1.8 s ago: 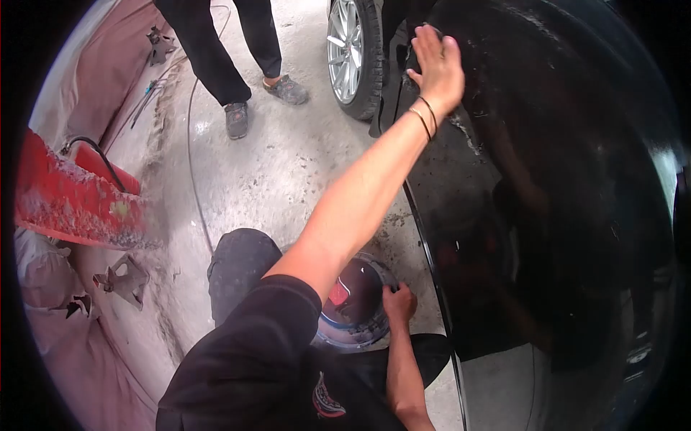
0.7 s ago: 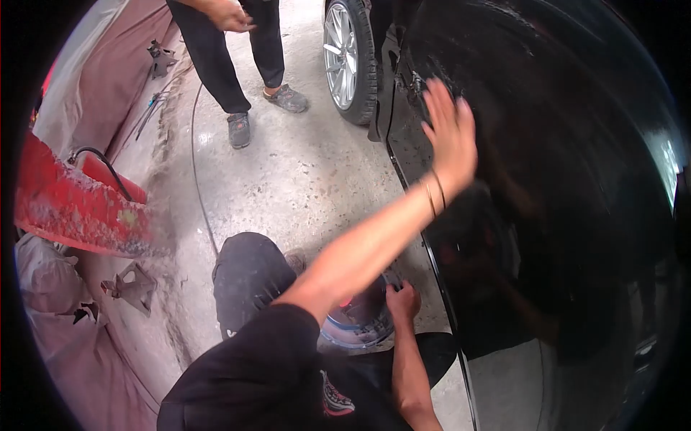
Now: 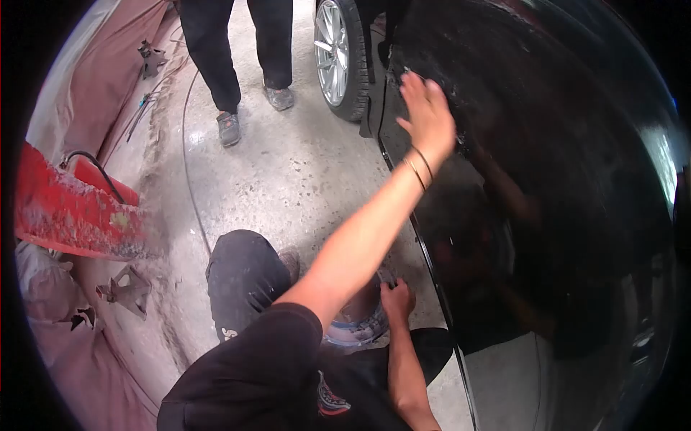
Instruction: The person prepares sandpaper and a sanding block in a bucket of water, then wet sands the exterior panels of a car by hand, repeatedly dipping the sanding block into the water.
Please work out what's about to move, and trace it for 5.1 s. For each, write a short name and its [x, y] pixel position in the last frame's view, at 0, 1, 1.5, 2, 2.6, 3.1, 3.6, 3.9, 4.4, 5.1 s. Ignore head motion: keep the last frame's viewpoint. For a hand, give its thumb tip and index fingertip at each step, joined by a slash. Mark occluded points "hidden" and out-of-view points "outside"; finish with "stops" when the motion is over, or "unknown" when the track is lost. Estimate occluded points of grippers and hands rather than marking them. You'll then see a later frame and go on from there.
blue-grey plastic water bucket: [354, 309] [355, 304] [351, 301] [345, 294] [361, 312] [350, 299] [349, 297] [350, 287] [346, 291] [357, 289]
sanding block wrapped in dark sandpaper: [423, 92] [407, 81] [393, 71] [395, 57] [414, 41] [435, 25] [490, 46] [564, 264] [514, 189] [506, 228]
left hand: [431, 85]/[410, 78] [415, 70]/[399, 59] [404, 63]/[390, 54] [412, 52]/[394, 42] [451, 56]/[420, 31] [467, 25]/[443, 5] [512, 59]/[495, 25] [557, 288]/[580, 244] [527, 221]/[510, 172] [520, 241]/[505, 200]
right hand: [385, 283]/[393, 285] [385, 281]/[394, 283] [384, 281]/[395, 284] [381, 284]/[394, 283] [383, 282]/[395, 283] [387, 281]/[395, 281] [389, 283]/[396, 283] [388, 280]/[396, 279] [392, 283]/[399, 282] [396, 274]/[403, 273]

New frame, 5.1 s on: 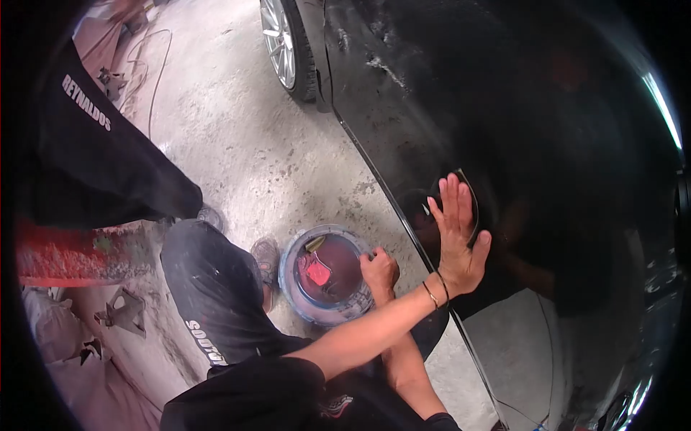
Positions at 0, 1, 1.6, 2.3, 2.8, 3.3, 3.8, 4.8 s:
blue-grey plastic water bucket: [328, 274] [328, 267] [329, 272] [331, 276] [324, 265] [329, 269] [309, 200] [275, 109]
sanding block wrapped in dark sandpaper: [462, 203] [406, 170] [379, 153] [339, 91] [337, 104] [354, 197] [322, 172] [295, 73]
left hand: [482, 216]/[458, 170] [415, 164]/[392, 145] [389, 152]/[369, 136] [347, 84]/[336, 74] [338, 107]/[344, 93] [346, 195]/[366, 196] [309, 176]/[338, 176] [284, 72]/[298, 81]
right hand: [366, 255]/[374, 253] [365, 249]/[374, 248] [364, 253]/[373, 254] [364, 246]/[374, 246] [363, 247]/[381, 241] [290, 240]/[317, 229] [259, 196]/[264, 188] [239, 137]/[242, 129]

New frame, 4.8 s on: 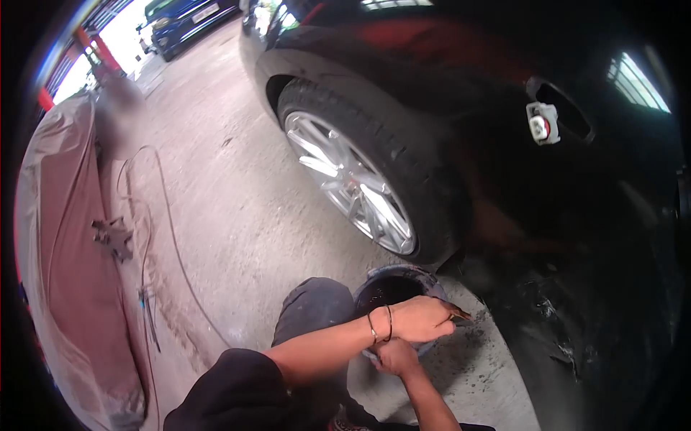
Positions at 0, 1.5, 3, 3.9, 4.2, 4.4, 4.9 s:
blue-grey plastic water bucket: [399, 307] [388, 316] [392, 315] [424, 356] stops
sanding block wrapped in dark sandpaper: [455, 312] [416, 284] hidden hidden [439, 358] [499, 400] hidden
left hand: [450, 325]/[457, 317] [399, 280]/[408, 278] [423, 295]/[447, 297] [412, 323]/[421, 313] [412, 330]/[415, 315] [448, 356]/[466, 337] unknown
right hand: [377, 358]/[372, 342] [351, 304]/[360, 295] [400, 325]/[409, 317] [425, 335]/[429, 326] [453, 361]/[455, 350] [512, 410]/[516, 394] unknown

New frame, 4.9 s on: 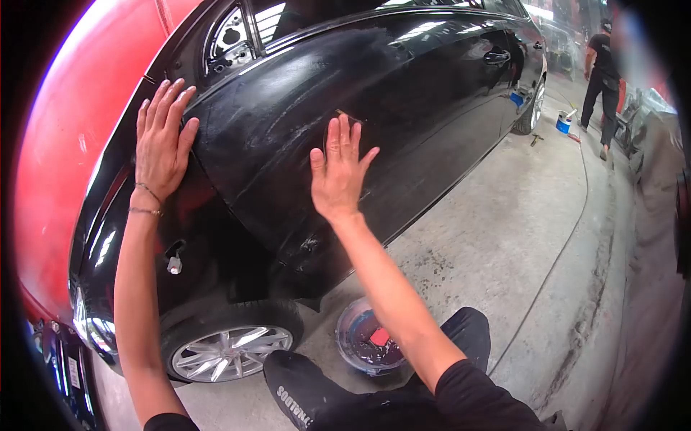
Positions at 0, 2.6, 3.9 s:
sanding block wrapped in dark sandpaper: [347, 136] hidden [313, 73]

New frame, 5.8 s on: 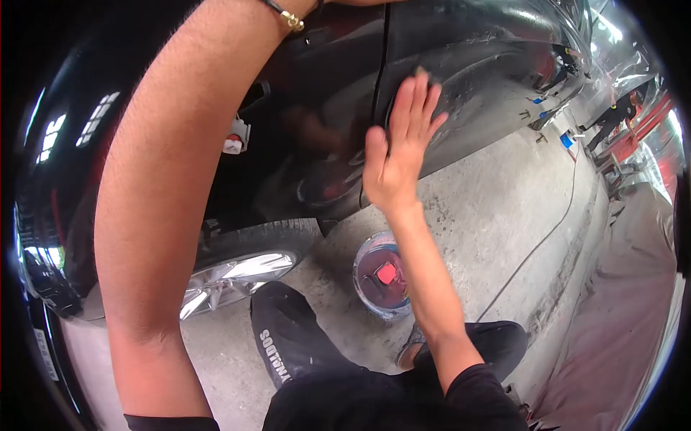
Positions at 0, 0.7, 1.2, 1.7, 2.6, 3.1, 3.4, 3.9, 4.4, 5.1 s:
sanding block wrapped in dark sandpaper: hidden [456, 116] [494, 81] [509, 60] [509, 41] [517, 65] [512, 78] [497, 101] [449, 125] [462, 132]

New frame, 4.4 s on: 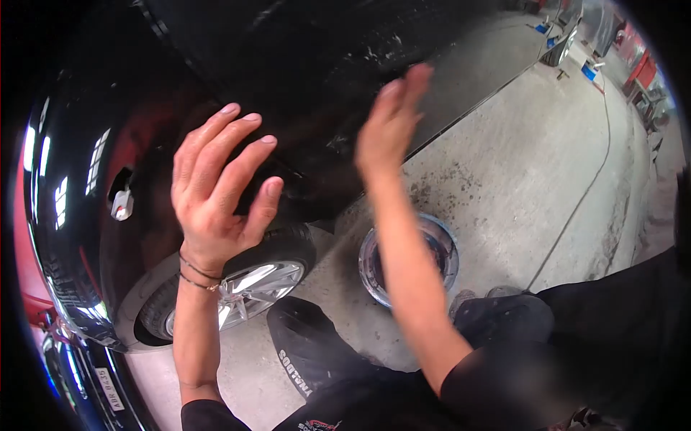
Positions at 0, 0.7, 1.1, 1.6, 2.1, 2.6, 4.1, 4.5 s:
sanding block wrapped in dark sandpaper: [401, 92] [412, 98] [426, 83] [401, 133] [412, 127] [452, 96] [395, 166] [348, 195]
left hand: [275, 172]/[270, 140] [310, 146]/[283, 74] [307, 144]/[282, 71] [313, 143]/[286, 71] [316, 138]/[305, 66] [316, 133]/[307, 62] [313, 140]/[306, 78] [310, 145]/[315, 85]
right hand: [386, 88]/[419, 68] [368, 103]/[411, 83] [386, 86]/[429, 72] [369, 142]/[400, 111] [387, 138]/[416, 114] [444, 92]/[463, 85] [385, 165]/[404, 148] [328, 213]/[347, 179]

